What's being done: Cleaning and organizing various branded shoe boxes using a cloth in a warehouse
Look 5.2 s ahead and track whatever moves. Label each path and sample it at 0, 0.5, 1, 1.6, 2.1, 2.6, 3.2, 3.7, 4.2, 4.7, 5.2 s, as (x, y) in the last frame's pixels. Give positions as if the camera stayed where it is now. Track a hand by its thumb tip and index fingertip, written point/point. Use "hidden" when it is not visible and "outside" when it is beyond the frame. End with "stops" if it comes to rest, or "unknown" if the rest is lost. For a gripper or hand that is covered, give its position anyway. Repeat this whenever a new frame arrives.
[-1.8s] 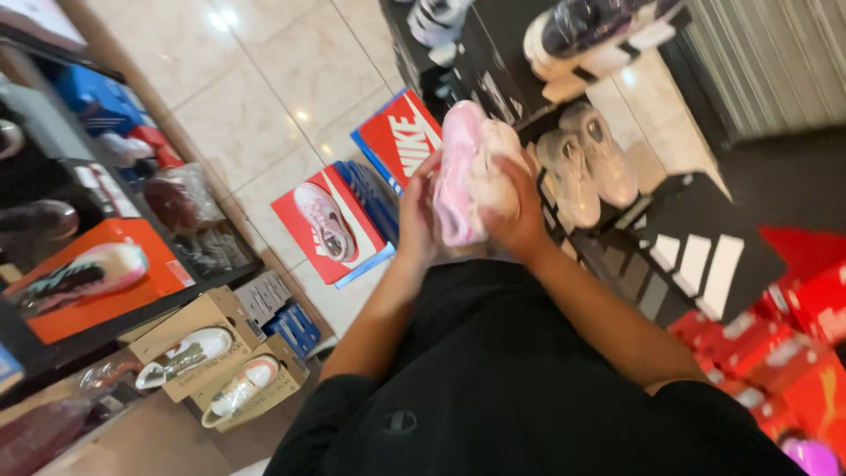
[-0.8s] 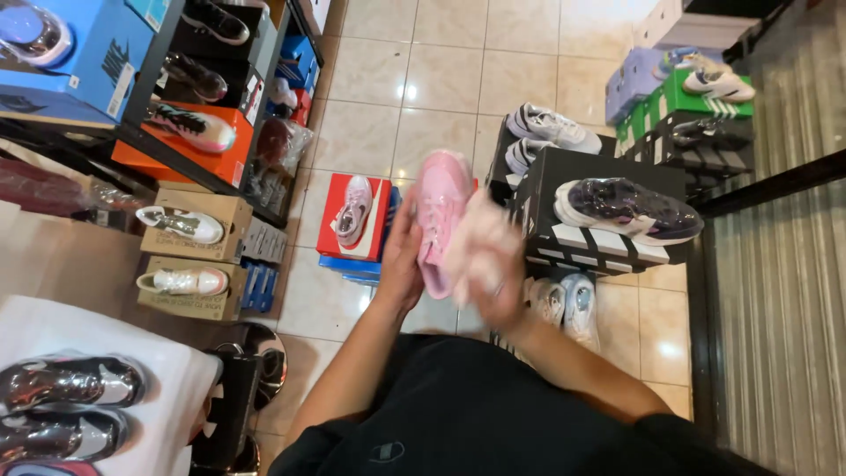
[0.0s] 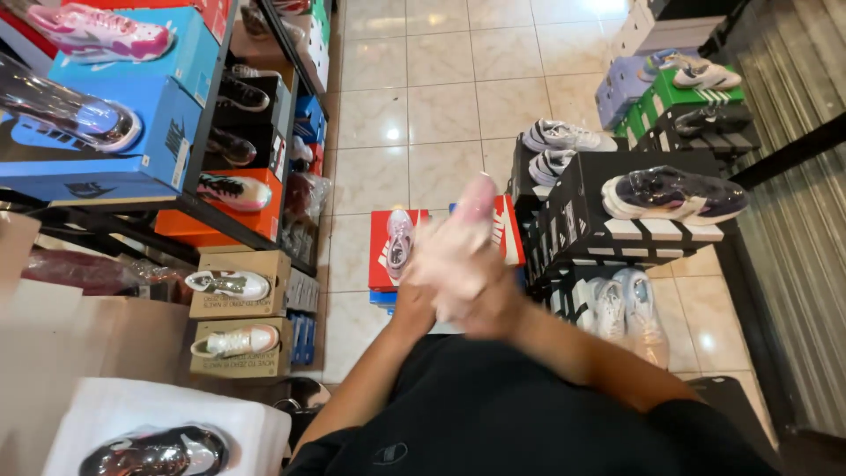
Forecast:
pink Nike sneaker with bright pink swoosh: (469, 218) (461, 246) (439, 250) (438, 281) (406, 292) (385, 392) outside outside outside outside outside
pale pink cleaning cloth: (449, 262) (509, 226) (487, 257) (466, 269) (428, 235) (432, 395) (353, 445) outside outside (278, 399) (507, 276)
left hand: (446, 258)/(453, 226) (426, 257)/(436, 224) (428, 271)/(421, 211) (404, 257)/(422, 242) (371, 276)/(388, 267) (379, 412)/(370, 374) outside outside outside (255, 422)/(244, 408) (449, 272)/(446, 261)
right hand: (439, 280)/(434, 245) (503, 218)/(492, 202) (491, 279)/(499, 241) (440, 295)/(450, 268) (435, 251)/(443, 231) (379, 383)/(342, 349) (338, 459)/(305, 435) outside outside (267, 403)/(265, 372) (503, 266)/(513, 254)

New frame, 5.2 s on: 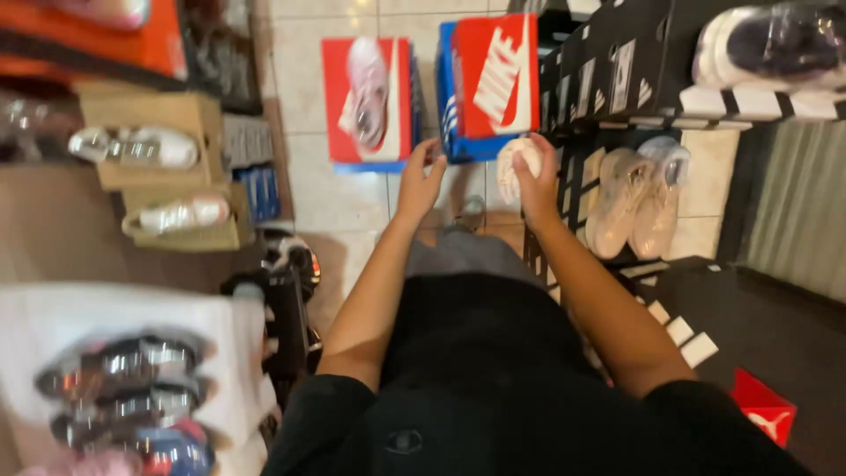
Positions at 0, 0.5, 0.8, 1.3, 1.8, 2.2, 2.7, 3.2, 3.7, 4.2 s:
pale pink cleaning cloth: (517, 167) (521, 36) (473, 35) (516, 54) (543, 71) (501, 133) (505, 153) (441, 34) (479, 95) (490, 108)
red Nike shoe box: (496, 75) (485, 84) (493, 79) (500, 67) (501, 70) (502, 71) (506, 63) (495, 76) (494, 72) (495, 27)
left hand: (441, 158)/(436, 140) (465, 88)/(453, 72) (471, 82)/(455, 68) (470, 76)/(458, 64) (472, 73)/(456, 62) (474, 77)/(459, 64) (510, 159)/(513, 123) (456, 35)/(461, 46) (478, 113)/(469, 78) (477, 102)/(444, 70)
right hand: (513, 154)/(529, 135) (496, 57)/(501, 29) (468, 5)/(475, 13) (498, 79)/(497, 52) (547, 55)/(538, 58) (509, 128)/(509, 123) (506, 160)/(503, 151) (495, 96)/(541, 56) (502, 96)/(542, 52) (494, 101)/(496, 74)

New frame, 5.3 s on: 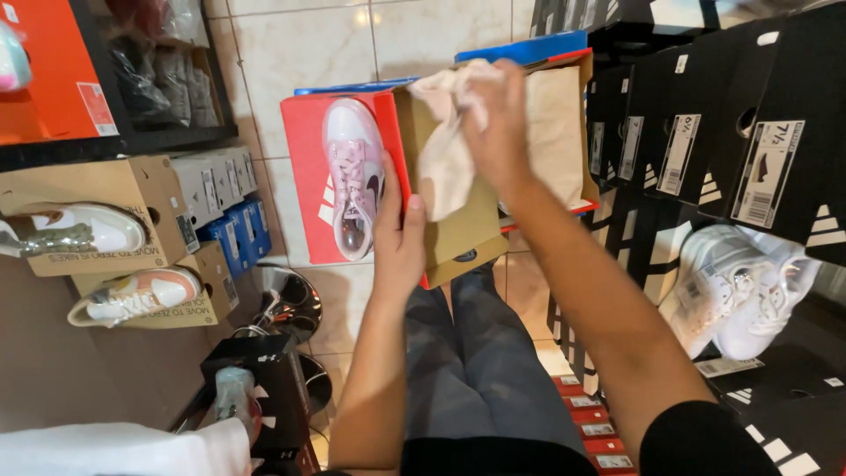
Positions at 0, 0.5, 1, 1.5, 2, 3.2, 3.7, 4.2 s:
pale pink cleaning cloth: (449, 126) (479, 220) (574, 269) (556, 386) outside outside outside outside
red Nike shoe box: (496, 159) (505, 150) (541, 137) (527, 305) outside outside outside outside
left hand: (411, 194)/(384, 151) (438, 200)/(409, 152) (526, 160)/(470, 132) (490, 339)/(441, 286) outside outside outside outside
right hand: (460, 117)/(472, 90) (495, 194)/(489, 184) (590, 235)/(606, 196) (567, 352)/(582, 297) outside outside outside outside

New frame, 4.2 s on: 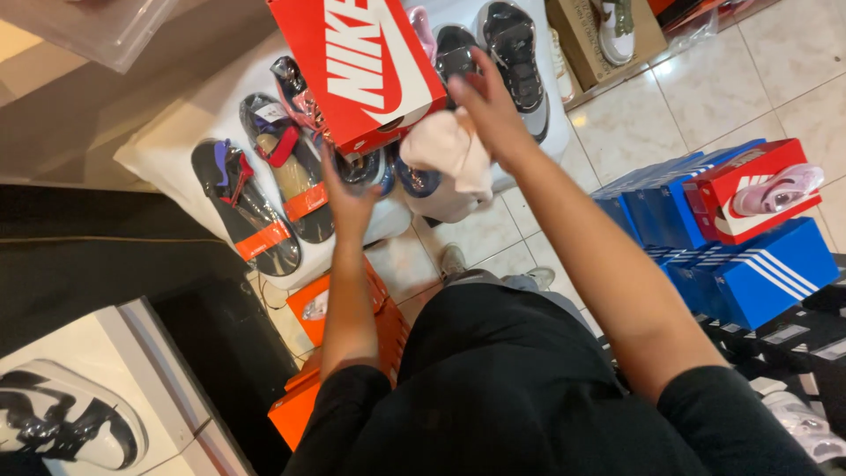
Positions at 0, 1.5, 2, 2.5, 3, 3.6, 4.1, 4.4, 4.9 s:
pale pink cleaning cloth: (449, 151) (408, 187) (418, 206) (395, 217) (346, 199) (367, 213) (413, 167) (658, 105) outside
red Nike shoe box: (357, 63) (345, 100) (356, 117) (346, 119) (279, 116) (291, 119) stops
black plastic-wrapped Puma sneaker: (357, 167) (282, 155) (291, 167) (285, 179) (247, 174) (278, 178) (399, 155) (566, 169) outside
left hand: (374, 179)/(319, 144) (314, 213)/(266, 212) (324, 220)/(277, 220) (320, 235)/(278, 236) (281, 222)/(244, 227) (326, 232)/(275, 236) (407, 245)/(359, 212) (529, 244)/(500, 183) (785, 439)/outside
right hand: (449, 88)/(470, 51) (406, 132)/(426, 120) (425, 153)/(441, 140) (402, 169)/(415, 143) (333, 155)/(344, 118) (371, 171)/(372, 157) (440, 199)/(434, 171) (611, 172)/(626, 147) outside

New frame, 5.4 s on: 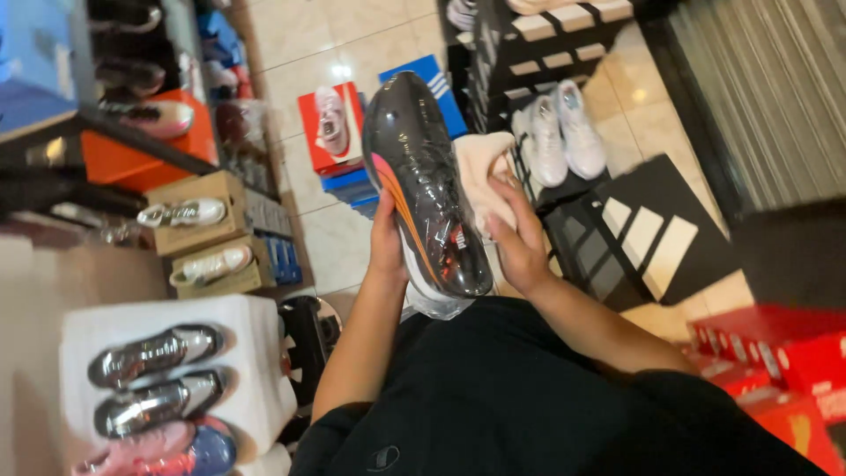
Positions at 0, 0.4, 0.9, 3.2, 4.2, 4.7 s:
pale pink cleaning cloth: (485, 175) (456, 219) (495, 216) outside outside outside
black plastic-wrapped Puma sneaker: (426, 185) (473, 151) (542, 165) outside outside outside
left hand: (390, 183)/(421, 166) (450, 183)/(460, 166) (469, 243)/(488, 229) (820, 191)/(839, 148) outside (835, 365)/(842, 334)
right hand: (490, 221)/(490, 186) (441, 261)/(439, 237) (472, 249)/(476, 213) (799, 251)/(827, 239) outside outside

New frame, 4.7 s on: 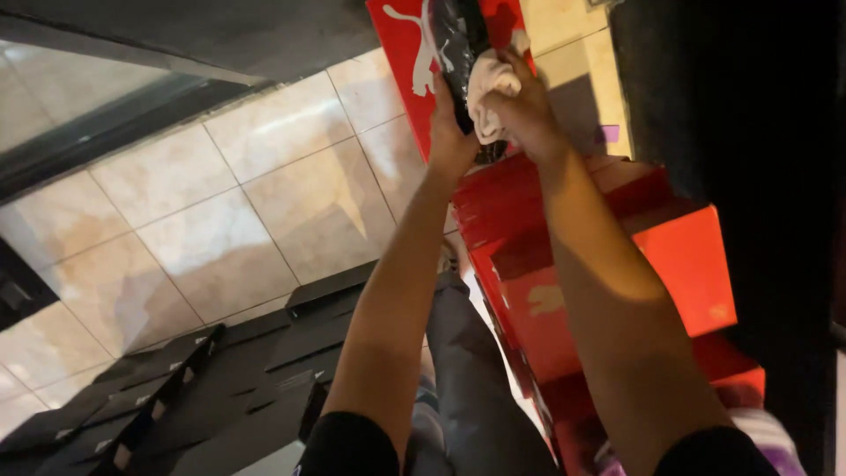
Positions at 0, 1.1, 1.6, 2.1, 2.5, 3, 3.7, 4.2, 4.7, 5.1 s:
pale pink cleaning cloth: (490, 95) (417, 381) outside (269, 394) (330, 412) outside outside outside outside outside
black plastic-wrapped Puma sneaker: (460, 59) (486, 75) (486, 75) (486, 75) (486, 75) (486, 75) (486, 75) (486, 75) hidden hidden
black Adidas shoe box: outside outside outside (272, 474) (300, 471) outside stops
left hand: (495, 117)/(444, 75) (395, 387)/(385, 360) outside outside outside outside outside outside outside outside
right hand: (495, 100)/(505, 58) (416, 372)/(419, 340) outside (223, 413)/(227, 381) (291, 428)/(292, 393) outside outside outside outside/(321, 474) outside

